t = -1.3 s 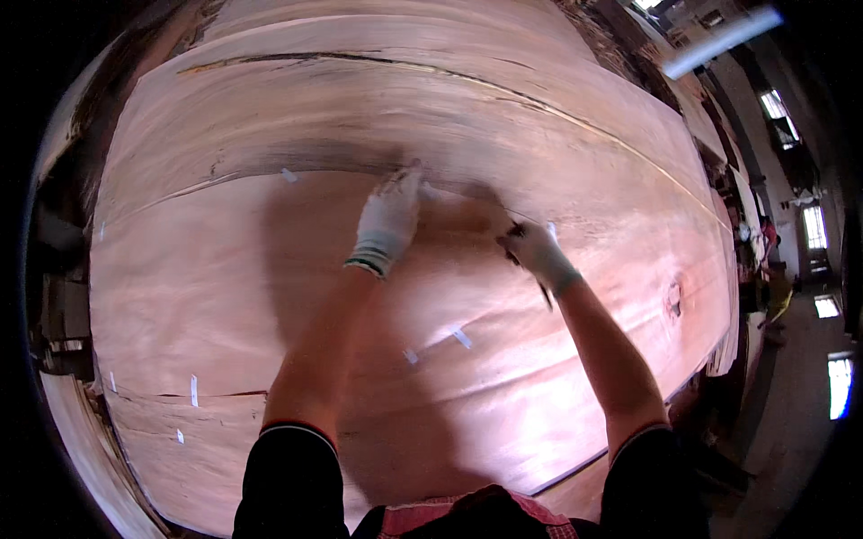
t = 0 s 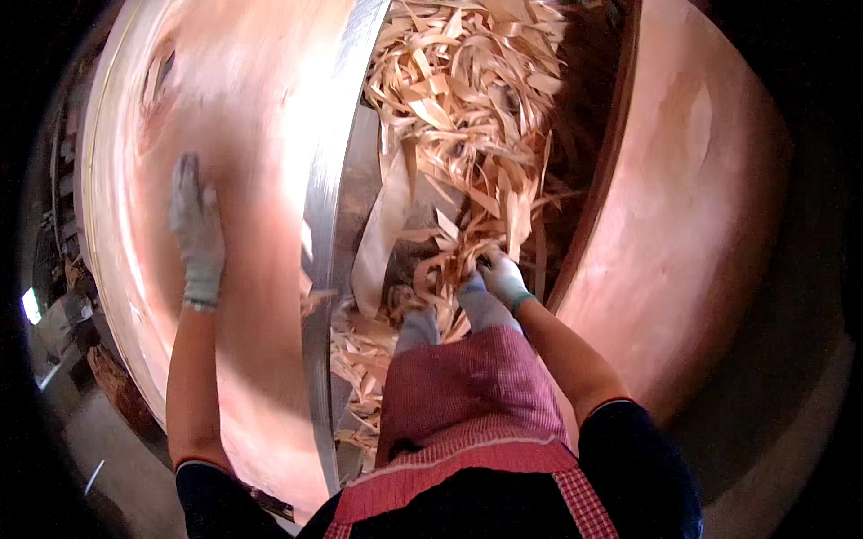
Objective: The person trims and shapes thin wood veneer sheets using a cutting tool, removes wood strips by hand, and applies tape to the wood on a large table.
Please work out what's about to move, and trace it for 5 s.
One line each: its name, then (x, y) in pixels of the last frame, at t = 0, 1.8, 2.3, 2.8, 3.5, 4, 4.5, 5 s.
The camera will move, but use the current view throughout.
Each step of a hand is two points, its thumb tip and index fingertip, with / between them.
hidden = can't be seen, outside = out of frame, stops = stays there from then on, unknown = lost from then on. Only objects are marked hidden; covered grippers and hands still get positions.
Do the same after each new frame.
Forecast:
long narrow veneer strip: (384, 226) (125, 492) hidden hidden (131, 150) (159, 201) (75, 175) (162, 87)
left hand: (209, 184)/(192, 155) (366, 396)/(315, 342) (295, 494)/(298, 483) unknown

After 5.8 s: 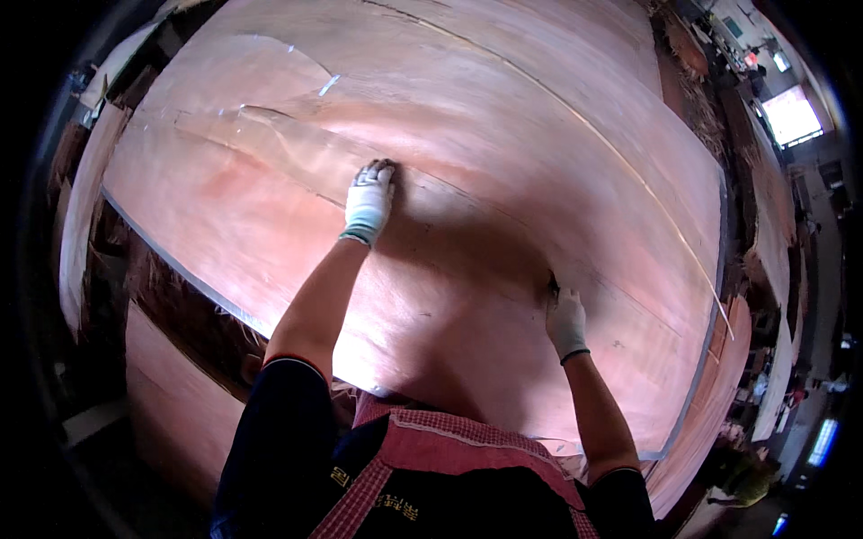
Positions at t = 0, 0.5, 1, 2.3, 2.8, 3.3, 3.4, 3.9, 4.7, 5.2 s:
black-handled cutting knife: (553, 286) (588, 295) (620, 304) (599, 272) (609, 447) (559, 528) (544, 538) (348, 450) (129, 201) (189, 125)
long narrow veneer strip: (438, 222) (431, 221) (431, 221) (466, 213) (463, 258) (440, 253) (431, 265) (313, 323) (184, 184) (189, 175)
left hand: (392, 182)/(392, 164) (391, 183)/(390, 167) (400, 189)/(392, 166) (396, 194)/(392, 186) (379, 215)/(379, 212) (364, 214)/(372, 202) (347, 223)/(358, 213) (116, 240)/(117, 219) (74, 140)/(79, 121) unknown
right hand: (543, 290)/(551, 280) (406, 210)/(409, 211) (610, 296)/(604, 288) (590, 276)/(599, 265) (606, 432)/(613, 425) (549, 517)/(558, 510) (535, 524)/(542, 521) (352, 457)/(355, 450) (138, 207)/(138, 200) (192, 91)/(197, 100)

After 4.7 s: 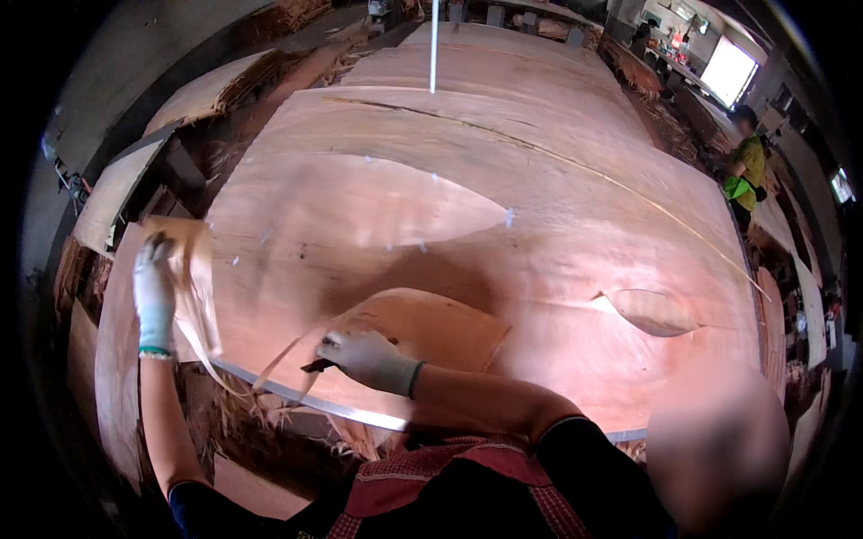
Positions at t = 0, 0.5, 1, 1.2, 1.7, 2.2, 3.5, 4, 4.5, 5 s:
black-handled cutting knife: (321, 361) (471, 266) (473, 68) (467, 46) (472, 171) (611, 322) (609, 350) (670, 370) (664, 357) (685, 338)
pale leaf-shaped veneer patch: (650, 311) (650, 311) (650, 311) (650, 311) (650, 311) (650, 311) (650, 311) (650, 311) (659, 313) (667, 304)
white tape strip: (434, 54) (434, 54) (442, 101) (438, 135) (516, 234) (580, 331) (594, 333) (655, 354) (651, 344) (666, 333)
left hand: (161, 265)/(166, 236) (435, 12)/(425, 3) (444, 66)/(447, 79) (432, 113)/(442, 125) (429, 51)/(455, 53) (591, 302)/(595, 300) (598, 288)/(595, 277) (629, 318)/(632, 301) (651, 329)/(649, 326) (658, 324)/(657, 315)
right hand: (347, 368)/(339, 358) (457, 225)/(452, 236) (455, 12)/(446, 23) (441, 38)/(441, 44) (471, 174)/(471, 133) (597, 321)/(610, 293) (602, 338)/(599, 343) (663, 344)/(659, 351) (673, 330)/(669, 331) (690, 321)/(687, 323)

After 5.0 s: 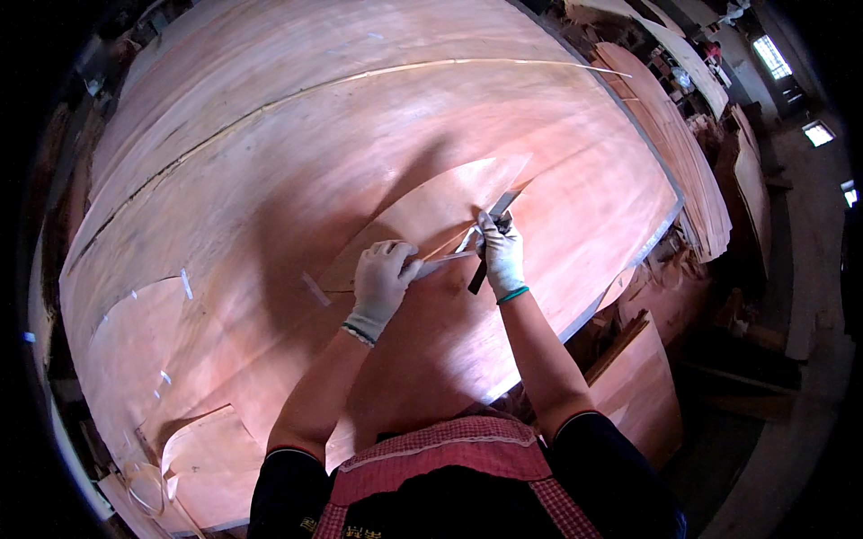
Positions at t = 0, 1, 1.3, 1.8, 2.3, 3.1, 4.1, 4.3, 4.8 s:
black-handled cutting knife: (488, 243) (715, 317) (667, 332) (631, 298) (595, 280) (578, 271) (549, 236) (549, 252) (497, 227)
pale leaf-shaped veneer patch: (418, 222) (440, 234) (425, 240) (443, 237) (447, 235) (420, 238) stops
white tape strip: (452, 253) (682, 333) (643, 333) (608, 324) (576, 302) (561, 277) (530, 224) (529, 243) (471, 221)
leaf-shaped veneer cutout with knot hole: (465, 232) (667, 284) (641, 293) hidden hidden hidden hidden hidden hidden
pink veneer offcut: hidden hidden hidden (466, 198) (445, 196) (423, 146) (472, 91) stops
left hand: (419, 263)/(411, 250) (428, 270)/(420, 265) (465, 277)/(470, 264) (447, 214)/(448, 192) (441, 199)/(436, 195) (470, 53)/(461, 44) (507, 209)/(514, 191) (509, 210)/(516, 197) (402, 223)/(388, 195)
right hand: (482, 214)/(481, 217) (704, 312)/(708, 312) (669, 300)/(671, 291) (626, 293)/(626, 281) (589, 274)/(589, 261) (567, 263)/(566, 256) (531, 204)/(526, 203) (530, 219)/(531, 227) (497, 239)/(487, 218)

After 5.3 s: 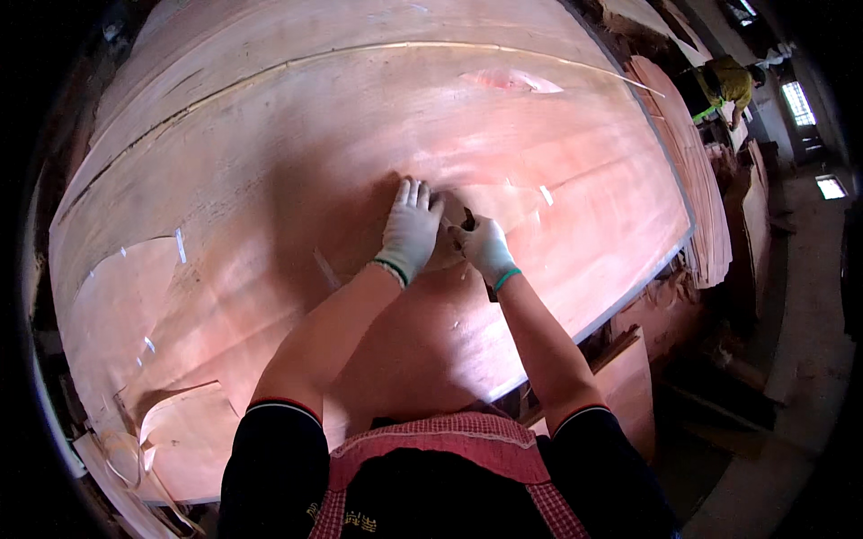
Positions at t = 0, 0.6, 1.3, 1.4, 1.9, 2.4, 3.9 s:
black-handled cutting knife: (479, 253) (484, 280) (517, 296) (495, 276) (431, 254) (412, 367) hidden
long narrow veneer strip: (182, 429) (182, 429) (182, 429) (182, 429) (182, 429) (182, 429) (124, 476)
white tape strip: (446, 225) (469, 279) (493, 245) (493, 245) hidden hidden hidden
left hand: (427, 215)/(432, 196) (447, 279)/(455, 261) (387, 189)/(384, 169) (347, 191)/(336, 171) (291, 242)/(283, 220) (269, 465)/(250, 460) outside
right hand: (454, 226)/(464, 228) (471, 277)/(477, 275) (507, 266)/(503, 265) (477, 257)/(479, 257) (425, 246)/(404, 229) (377, 349)/(376, 349) (113, 503)/(106, 498)

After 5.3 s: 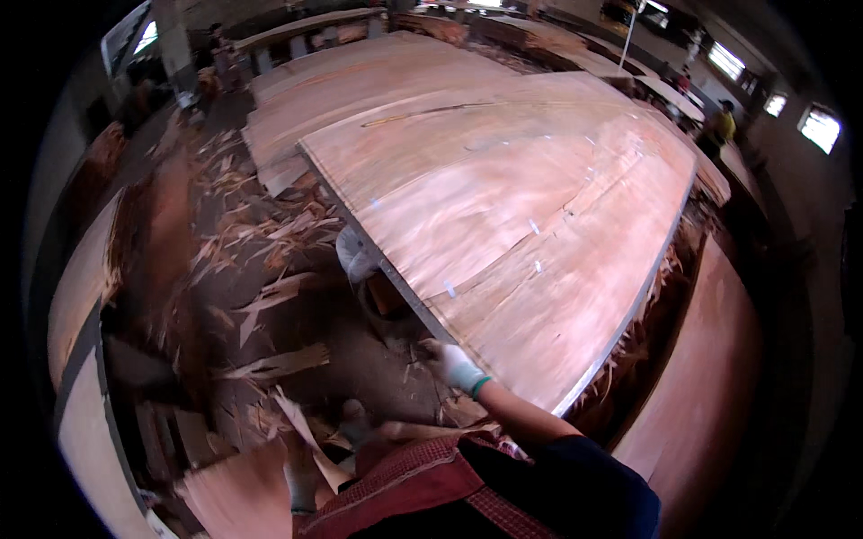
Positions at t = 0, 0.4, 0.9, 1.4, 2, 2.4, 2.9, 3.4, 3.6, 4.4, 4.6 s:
black-handled cutting knife: hidden (437, 324) (455, 340) (371, 368) (327, 322) (272, 389) (187, 392) (200, 386) (205, 393) hidden hidden
long thin bamboo stick: (472, 105) (472, 105) (472, 105) (485, 90) (499, 130) (510, 188) stops
wide pink veneer sheet: (243, 492) (243, 492) (243, 492) (243, 492) (243, 492) (243, 492) outside outside (219, 520) (219, 443) (259, 400)
left hand: (306, 447)/(303, 438) (141, 227)/(166, 206) (356, 154)/(369, 154) (377, 135)/(380, 129) (380, 212)/(382, 214) (337, 279)/(344, 287) (293, 445)/(306, 449) (279, 455)/(282, 455) (205, 415)/(210, 422) (322, 497)/(316, 498) (369, 412)/(364, 424)
right hand: (423, 360)/(421, 346) (430, 329)/(434, 321) (449, 338)/(456, 342) (376, 357)/(381, 359) (330, 315)/(329, 316) (269, 381)/(271, 388) (190, 389)/(191, 389) (210, 396)/(213, 388) (204, 430)/(209, 424) (81, 377)/(82, 391) (125, 457)/(132, 474)

